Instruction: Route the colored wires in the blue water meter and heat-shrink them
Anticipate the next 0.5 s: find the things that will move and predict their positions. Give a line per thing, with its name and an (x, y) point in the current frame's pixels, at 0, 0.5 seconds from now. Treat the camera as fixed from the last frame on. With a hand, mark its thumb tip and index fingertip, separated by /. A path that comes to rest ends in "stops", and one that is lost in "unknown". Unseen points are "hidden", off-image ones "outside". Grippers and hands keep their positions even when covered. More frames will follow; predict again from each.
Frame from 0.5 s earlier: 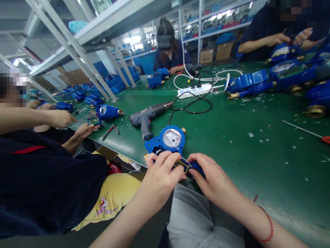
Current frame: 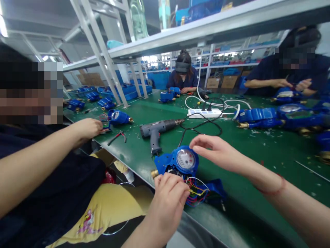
right hand: (188, 149)/(187, 151) (148, 140)/(152, 138)

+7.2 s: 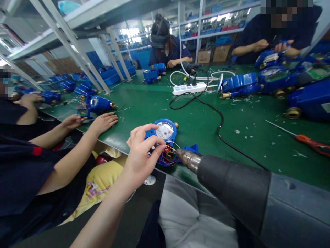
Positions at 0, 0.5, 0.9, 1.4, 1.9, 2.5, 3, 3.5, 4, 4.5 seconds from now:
gray heat gun: hidden hidden hidden (147, 112) (85, 99) stops
left hand: (162, 142)/(164, 147) (161, 144)/(164, 148) (161, 147)/(165, 150) (159, 151)/(164, 151) (163, 155)/(168, 156) (165, 155)/(167, 160) (165, 156)/(167, 162) (163, 155)/(163, 162) (163, 156)/(166, 162) (166, 157)/(168, 164)

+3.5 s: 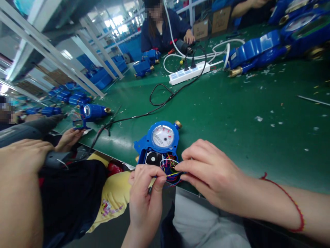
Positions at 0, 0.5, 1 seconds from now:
left hand: (164, 174)/(165, 182) (166, 172)/(170, 180) (169, 174)/(172, 183)
right hand: (183, 169)/(182, 174) (191, 147)/(197, 155) (183, 165)/(184, 175)

